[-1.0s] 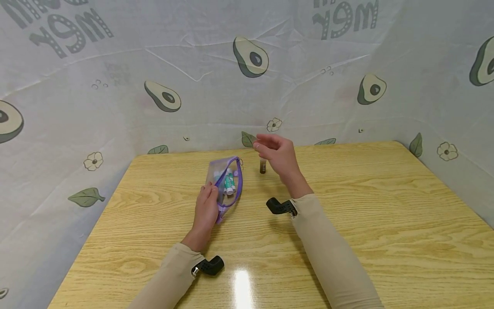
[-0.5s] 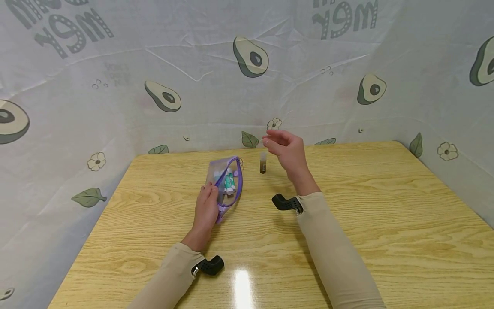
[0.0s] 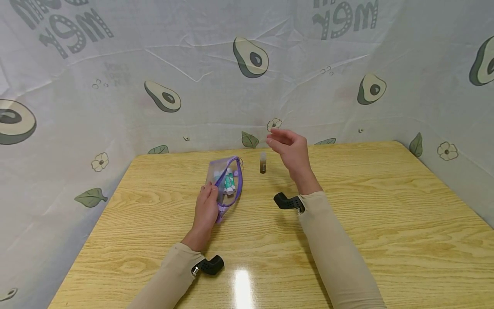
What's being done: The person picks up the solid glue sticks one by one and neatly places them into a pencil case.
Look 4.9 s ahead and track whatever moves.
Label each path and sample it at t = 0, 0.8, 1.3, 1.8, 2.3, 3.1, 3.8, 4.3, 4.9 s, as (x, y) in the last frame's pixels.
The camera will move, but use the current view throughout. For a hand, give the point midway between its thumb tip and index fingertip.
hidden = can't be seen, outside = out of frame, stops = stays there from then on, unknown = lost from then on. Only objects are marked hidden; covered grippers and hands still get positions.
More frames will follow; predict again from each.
right hand: (273, 135) (268, 148) (268, 155) (267, 158) (267, 157) (266, 156) stops

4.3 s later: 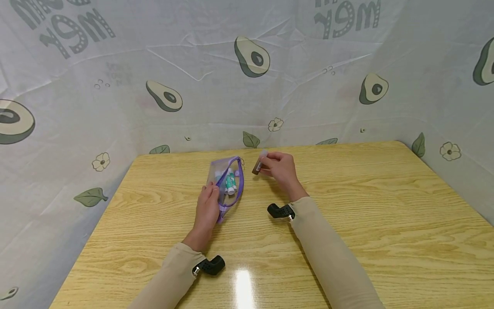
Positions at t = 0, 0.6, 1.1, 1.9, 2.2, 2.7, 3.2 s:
brown glue stick with translucent cap: (259, 164) (258, 165) (252, 168) (242, 176) (240, 178) (239, 180) (236, 183)
right hand: (266, 157) (264, 157) (257, 161) (247, 169) (246, 170) (245, 173) (242, 178)

